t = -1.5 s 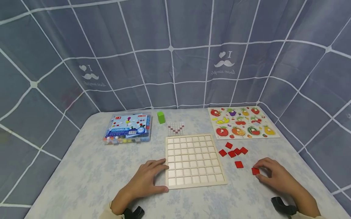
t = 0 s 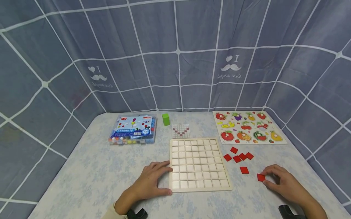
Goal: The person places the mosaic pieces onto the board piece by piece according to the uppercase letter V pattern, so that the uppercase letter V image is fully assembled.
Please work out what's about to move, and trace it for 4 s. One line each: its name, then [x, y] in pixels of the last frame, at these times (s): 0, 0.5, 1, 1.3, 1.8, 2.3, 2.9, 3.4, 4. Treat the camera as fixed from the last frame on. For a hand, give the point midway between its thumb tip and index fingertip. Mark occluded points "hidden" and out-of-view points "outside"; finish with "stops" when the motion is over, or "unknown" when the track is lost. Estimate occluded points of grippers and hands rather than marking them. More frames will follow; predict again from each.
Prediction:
red square mosaic tile: [261, 178] [261, 178] [256, 173] [241, 165] [204, 150] [175, 152] [175, 155] stops
right hand: [260, 181] [260, 180] [254, 176] [240, 168] [204, 152] [175, 153] [174, 155] stops

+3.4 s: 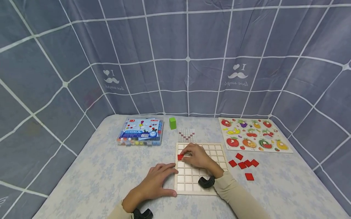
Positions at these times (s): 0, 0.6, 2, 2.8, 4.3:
red square mosaic tile: [254, 163] [254, 163] hidden [255, 162] [251, 153]
right hand: [179, 157] [180, 158] [229, 160] [255, 165] [252, 156]

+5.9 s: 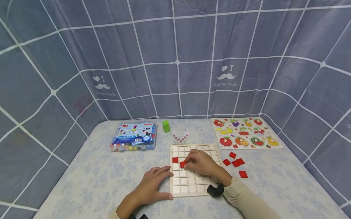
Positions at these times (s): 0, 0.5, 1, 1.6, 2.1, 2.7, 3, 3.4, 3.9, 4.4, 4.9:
right hand: [182, 166] [182, 168] [182, 168] [182, 167] [203, 161] [241, 172] stops

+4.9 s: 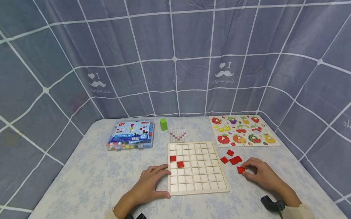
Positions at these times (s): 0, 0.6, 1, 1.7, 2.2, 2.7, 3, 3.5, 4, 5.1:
red square mosaic tile: [241, 170] [232, 162] [206, 160] [190, 169] stops
right hand: [240, 171] [231, 164] [206, 162] [189, 171] [188, 172] [187, 173] [187, 171] [215, 158] [237, 159] [238, 160]

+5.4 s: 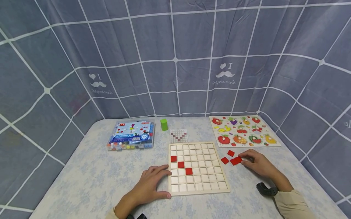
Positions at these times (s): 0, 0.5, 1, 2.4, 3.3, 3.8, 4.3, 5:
red square mosaic tile: [239, 159] [239, 160] [239, 160] [237, 162] [208, 166] [196, 175] [197, 178] [197, 178]
right hand: [238, 160] [239, 161] [239, 162] [237, 164] [208, 168] [196, 176] [197, 179] [197, 180]

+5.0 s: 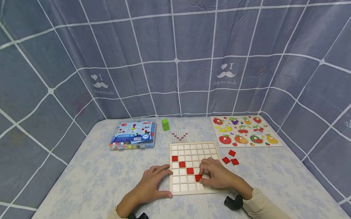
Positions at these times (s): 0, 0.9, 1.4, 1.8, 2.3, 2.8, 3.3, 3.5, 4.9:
red square mosaic tile: [232, 153] [232, 153] [232, 153] [232, 154] [234, 154] [235, 155] [221, 162] [212, 166] [205, 171]
right hand: [199, 180] [199, 179] [226, 155] [230, 154] [233, 155] [234, 157] [221, 164] [212, 168] [204, 172]

